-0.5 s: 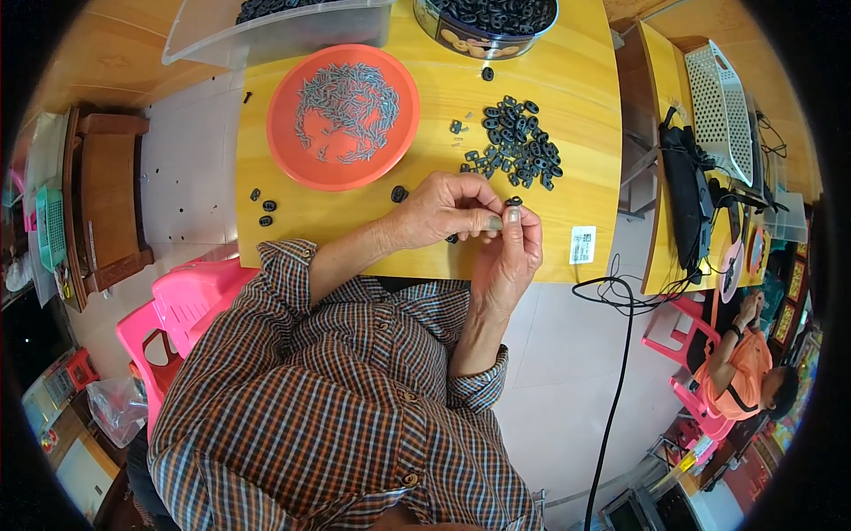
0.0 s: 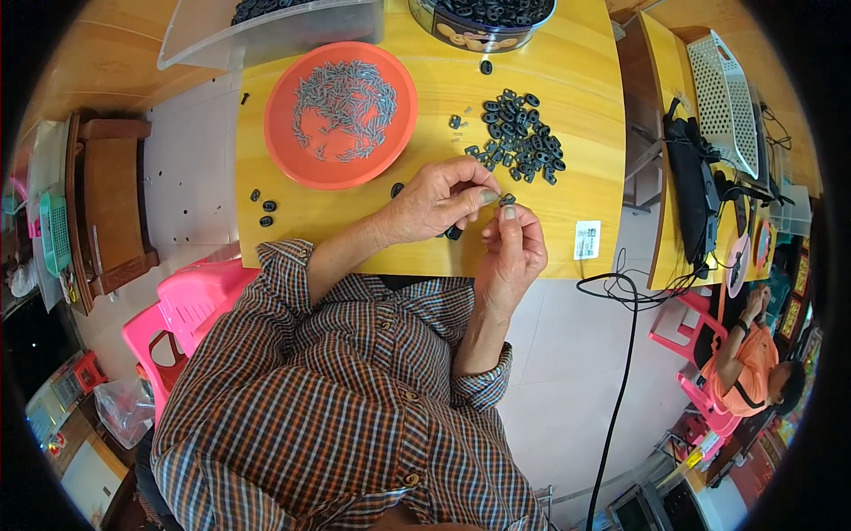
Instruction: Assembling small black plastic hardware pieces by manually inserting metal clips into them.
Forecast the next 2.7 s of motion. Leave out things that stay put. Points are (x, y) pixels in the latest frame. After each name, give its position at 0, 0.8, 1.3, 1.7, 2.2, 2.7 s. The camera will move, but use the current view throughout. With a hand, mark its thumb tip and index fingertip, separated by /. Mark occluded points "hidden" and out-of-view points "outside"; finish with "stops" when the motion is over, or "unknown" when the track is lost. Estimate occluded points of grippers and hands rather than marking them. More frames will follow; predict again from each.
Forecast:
right hand: (512, 212)/(505, 211) (504, 211)/(500, 217) (499, 212)/(494, 214) stops

